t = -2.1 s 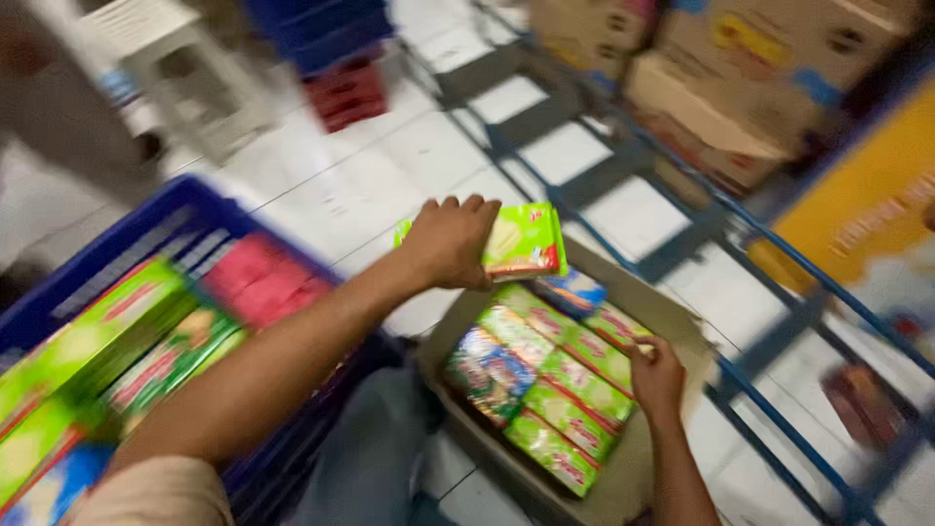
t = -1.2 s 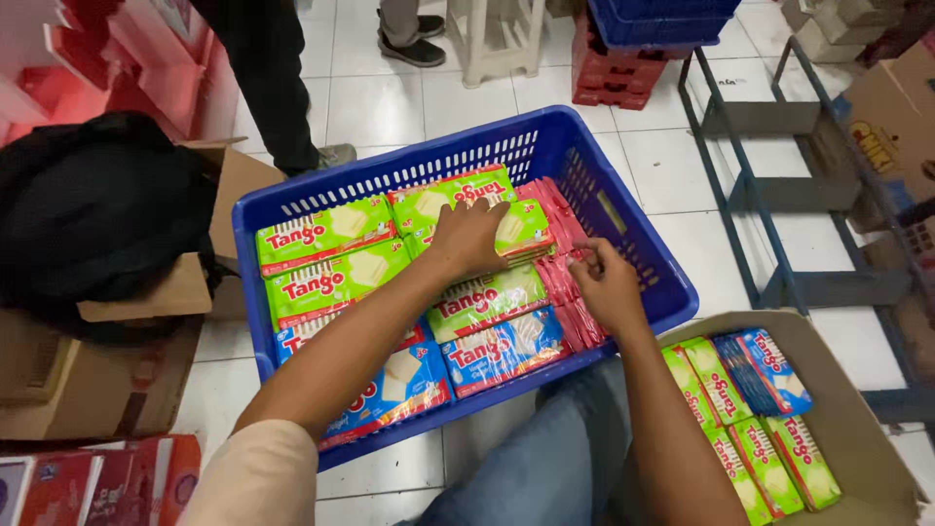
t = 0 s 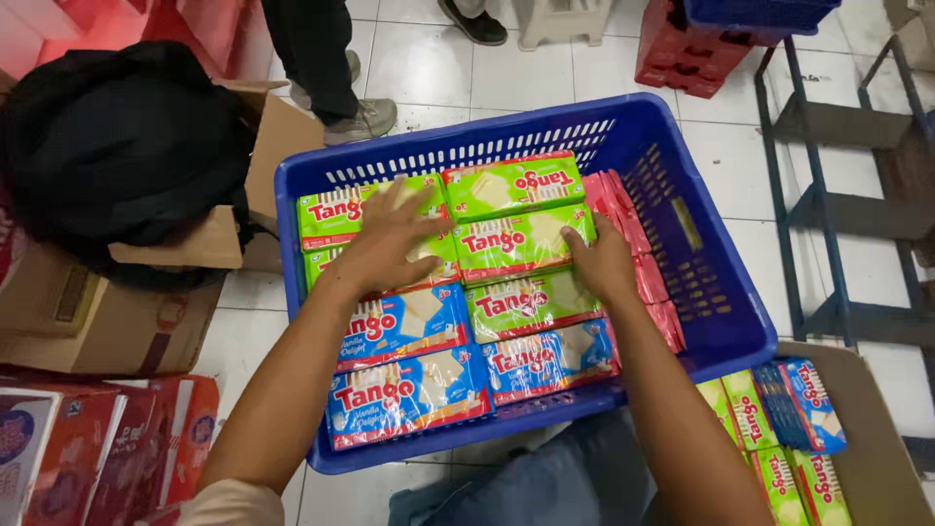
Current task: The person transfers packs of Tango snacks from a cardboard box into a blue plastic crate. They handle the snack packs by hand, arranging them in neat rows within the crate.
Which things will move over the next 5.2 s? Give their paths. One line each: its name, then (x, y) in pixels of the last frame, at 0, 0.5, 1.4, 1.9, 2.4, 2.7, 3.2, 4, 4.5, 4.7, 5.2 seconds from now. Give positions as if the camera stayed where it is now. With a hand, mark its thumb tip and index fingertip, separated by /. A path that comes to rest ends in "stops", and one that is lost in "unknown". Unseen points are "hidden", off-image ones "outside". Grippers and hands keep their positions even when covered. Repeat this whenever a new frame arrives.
stack of green Tango packs: (821, 489) (821, 489) (821, 489) (821, 489) (821, 489) (821, 489) (821, 489) (821, 489) (836, 496) (857, 503) outside
left hand: (439, 264)/(455, 228) (438, 280)/(458, 247) (561, 174)/(533, 155) (551, 207)/(529, 192) (542, 194)/(526, 161) (783, 233)/(789, 193) (880, 467)/(883, 456) (765, 426)/(772, 403) (752, 417)/(762, 395) (749, 418)/(763, 397) (765, 453)/(780, 452)
right hand: (561, 230)/(585, 216) (579, 224)/(596, 213) (553, 245)/(581, 214) (542, 273)/(579, 216) (540, 269)/(575, 202) (644, 290)/(671, 255) outside (781, 492)/(825, 481) (790, 493)/(831, 490) (806, 497)/(855, 500) outside

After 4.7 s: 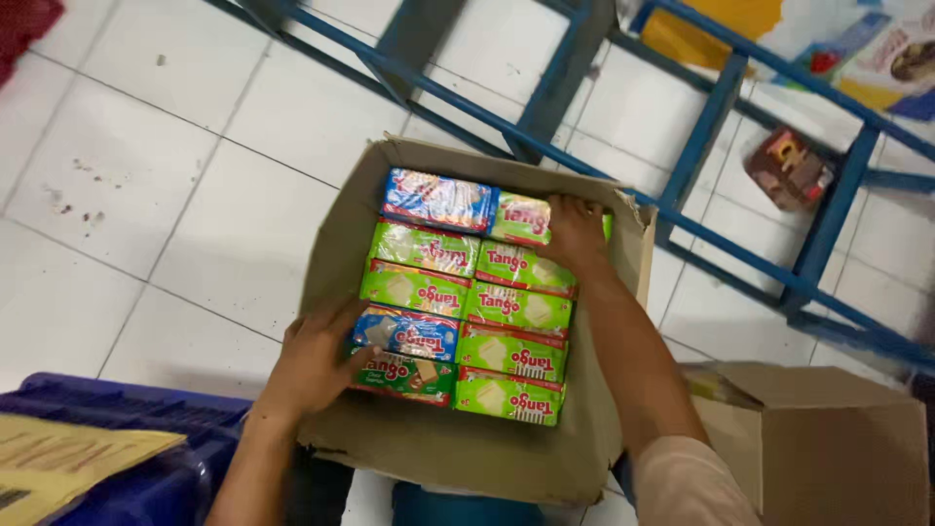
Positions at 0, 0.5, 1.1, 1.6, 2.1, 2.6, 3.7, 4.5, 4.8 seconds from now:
stack of green Tango packs: (546, 221) (601, 242) outside outside outside outside outside outside outside
left hand: (375, 349)/(370, 301) (349, 467)/(356, 446) outside outside outside outside outside outside outside
right hand: (531, 253)/(553, 204) (573, 283)/(607, 212) outside outside outside outside outside outside outside

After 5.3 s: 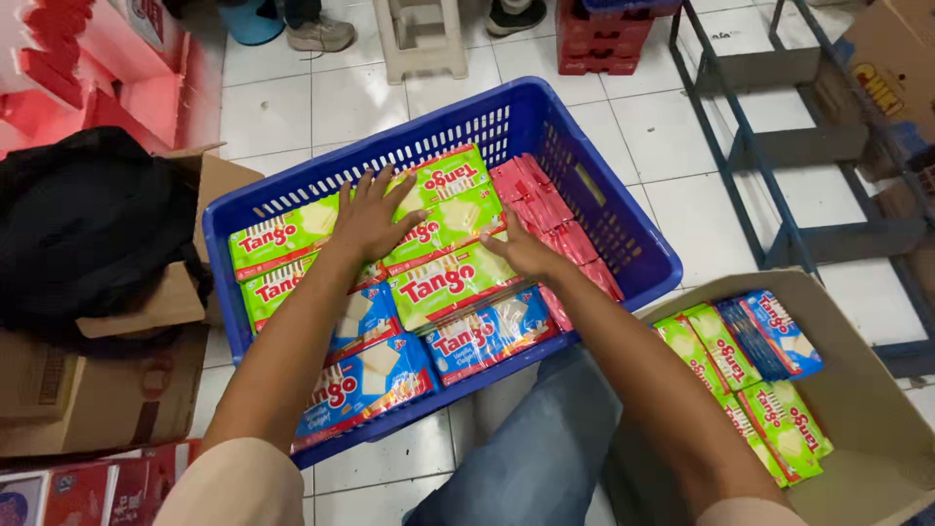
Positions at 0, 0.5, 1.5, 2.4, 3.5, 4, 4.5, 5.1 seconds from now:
stack of blue Tango packs: (774, 335) (774, 335) (760, 321) (816, 367) (500, 322) (492, 329) (497, 328) (490, 331)
left hand: (424, 208)/(414, 178) (568, 223)/(572, 179) (716, 327)/(729, 321) (812, 375)/(779, 336) (397, 405)/(396, 364) (397, 399)/(398, 369) (424, 390)/(426, 336) (445, 376)/(436, 327)
right hand: (461, 243)/(482, 205) (588, 216)/(603, 180) (742, 350)/(784, 322) (796, 391)/(843, 371) (504, 325)/(481, 281) (485, 328)/(470, 299) (515, 272)/(544, 235) (523, 284)/(525, 248)

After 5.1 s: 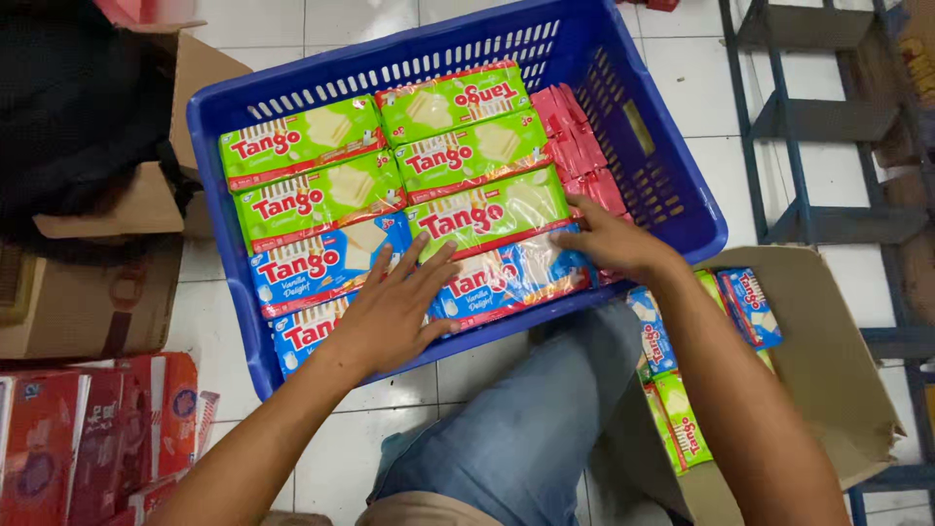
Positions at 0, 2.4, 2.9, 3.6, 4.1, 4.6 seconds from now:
right hand: (553, 235)/(556, 196) (665, 462)/(669, 439) (688, 438)/(690, 418) (672, 413)/(679, 407) (663, 417)/(683, 411) (648, 412)/(682, 398)

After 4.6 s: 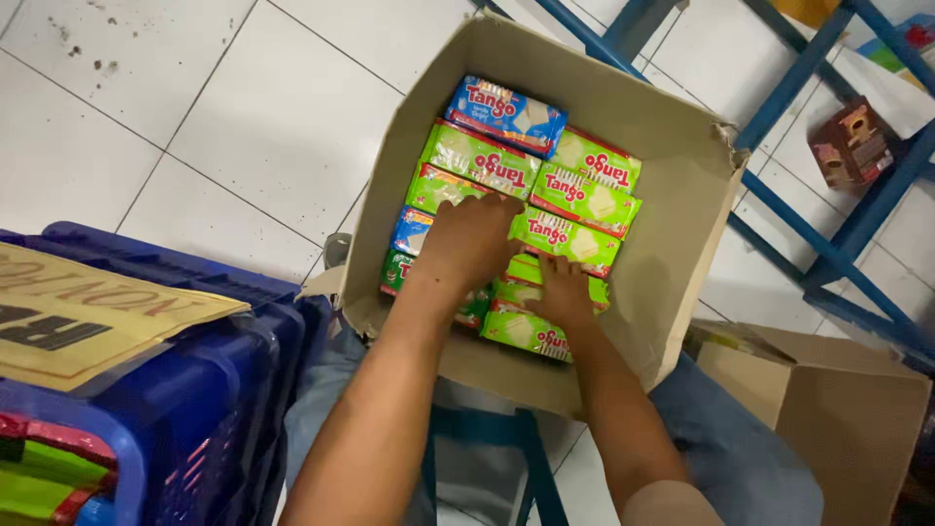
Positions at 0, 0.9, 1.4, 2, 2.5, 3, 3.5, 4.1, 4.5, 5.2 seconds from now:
stack of green Tango packs: (555, 285) (592, 245) hidden (30, 409) (60, 375) (96, 346) (56, 392) outside stops
left hand: (520, 242)/(520, 209) (496, 288)/(493, 269) outside (98, 403)/(89, 348) (108, 356)/(127, 318) (150, 322)/(166, 302) (73, 392)/(99, 351) outside (554, 328)/(561, 323) (522, 255)/(536, 241)
right hand: (524, 305)/(541, 256) (581, 261)/(619, 223) unknown

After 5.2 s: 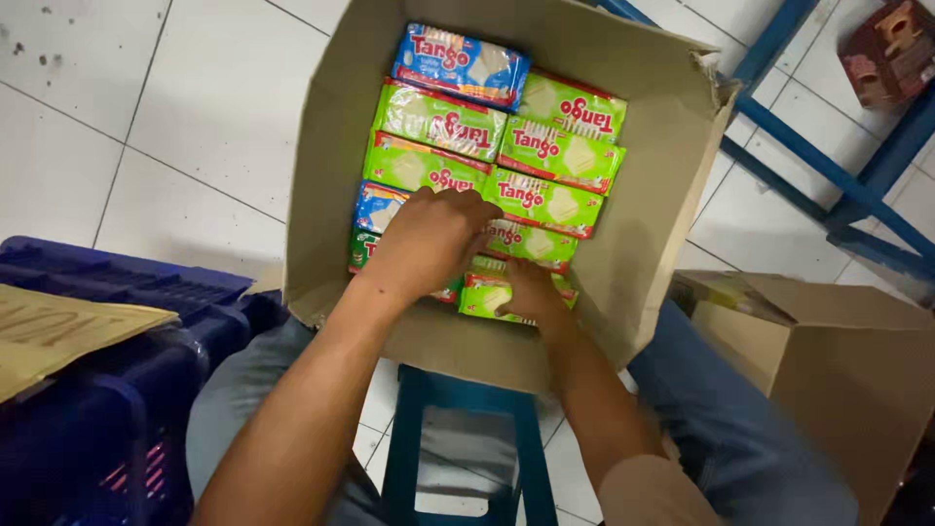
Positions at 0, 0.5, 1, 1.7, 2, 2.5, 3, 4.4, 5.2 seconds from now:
stack of green Tango packs: (514, 295) (522, 300) outside hidden hidden hidden outside outside outside
left hand: (481, 236)/(496, 219) (475, 252)/(482, 230) (413, 448)/(415, 433) outside outside outside outside outside outside
right hand: (496, 314)/(506, 276) (520, 287)/(540, 250) (563, 321)/(611, 263) unknown

